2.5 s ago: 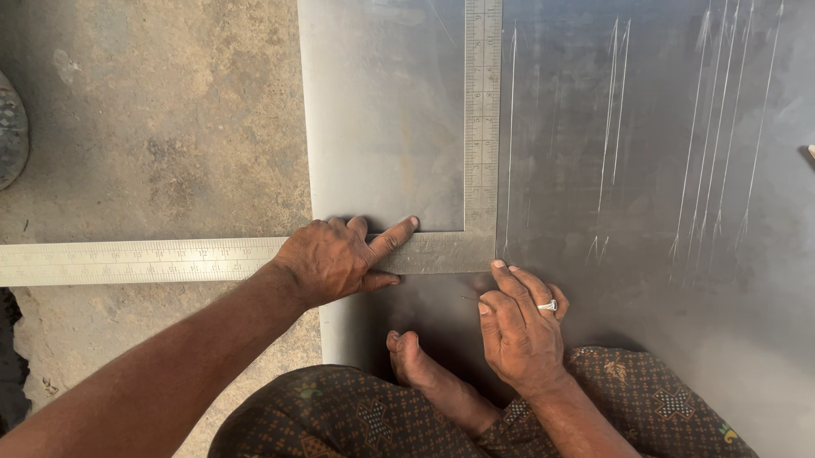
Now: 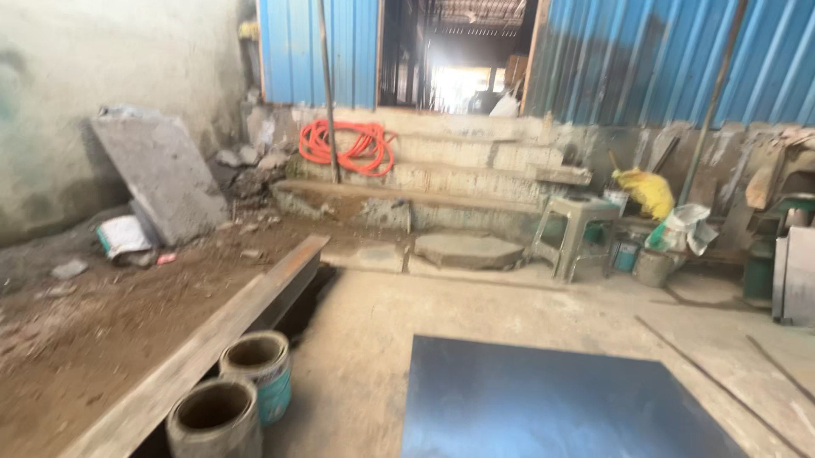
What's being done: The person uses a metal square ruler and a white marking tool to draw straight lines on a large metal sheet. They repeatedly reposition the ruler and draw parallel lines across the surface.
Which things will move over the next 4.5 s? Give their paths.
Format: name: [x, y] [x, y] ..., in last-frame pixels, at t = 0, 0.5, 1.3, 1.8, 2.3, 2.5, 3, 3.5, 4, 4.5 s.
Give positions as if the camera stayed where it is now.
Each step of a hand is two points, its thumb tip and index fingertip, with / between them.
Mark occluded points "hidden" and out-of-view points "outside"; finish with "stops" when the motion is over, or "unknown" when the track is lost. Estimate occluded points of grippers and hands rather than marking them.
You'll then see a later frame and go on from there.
left hand: [367, 429]/[353, 390] outside outside outside outside outside unknown
right hand: [559, 442]/[561, 424] outside outside outside outside outside outside outside outside outside

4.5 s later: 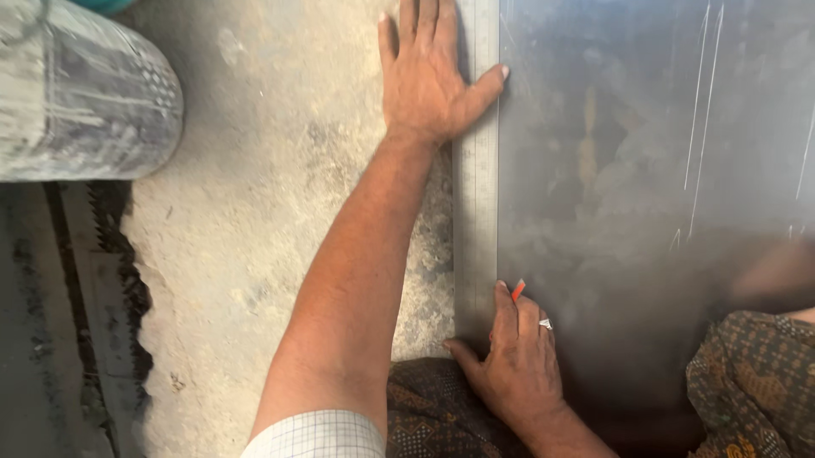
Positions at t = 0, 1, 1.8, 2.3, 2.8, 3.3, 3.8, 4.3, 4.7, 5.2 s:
thin red marking tool: [513, 299] [502, 308] [503, 303] [504, 303] [501, 304] stops
left hand: [499, 76]/outside [501, 77]/[465, 47] [490, 78]/outside [494, 80]/outside [494, 81]/outside [495, 81]/outside [500, 81]/[459, 35] [502, 79]/[460, 38] [503, 78]/[460, 39] [498, 80]/outside

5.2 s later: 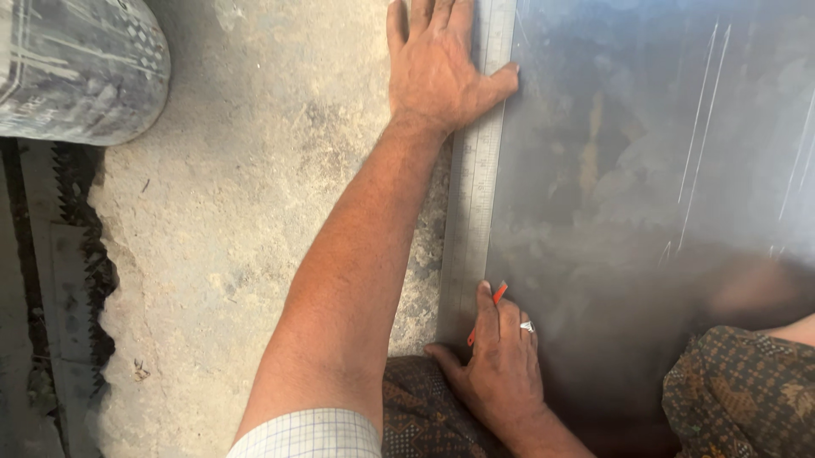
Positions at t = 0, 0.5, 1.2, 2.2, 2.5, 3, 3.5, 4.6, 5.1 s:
thin red marking tool: [489, 310] [488, 311] [488, 310] [494, 297] [492, 296] [524, 259] [544, 23] hidden [556, 174]
left hand: [506, 76]/outside [502, 76]/outside [501, 77]/outside [519, 67]/outside [497, 130]/outside [487, 144]/outside stops
right hand: [433, 353]/[486, 281] [431, 354]/[485, 281] [431, 354]/[485, 281] [431, 353]/[484, 281] [432, 354]/[483, 283] [515, 294]/[512, 251] [551, 42]/[552, 40] [498, 249]/[502, 207] [550, 210]/[557, 161]

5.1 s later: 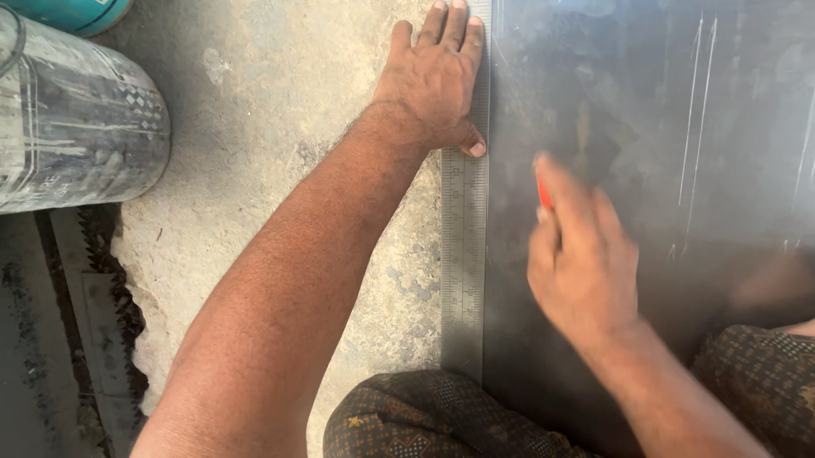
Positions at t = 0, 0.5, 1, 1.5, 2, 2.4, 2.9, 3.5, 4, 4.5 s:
thin red marking tool: [544, 192] [495, 278] [493, 278] [492, 278] [491, 277] [491, 281] [491, 280] [491, 280] [489, 282] [504, 272]
left hand: [475, 160]/[470, 18] [477, 158]/[469, 38] [474, 152]/[457, 66] [481, 152]/[463, 62] unknown
right hand: [542, 228]/[543, 179] [436, 335]/[493, 274] [442, 330]/[491, 270] [440, 334]/[488, 271] [444, 334]/[490, 270] [445, 335]/[491, 269] [442, 336]/[487, 266] [442, 337]/[487, 266] [442, 336]/[487, 267] [473, 302]/[496, 259]

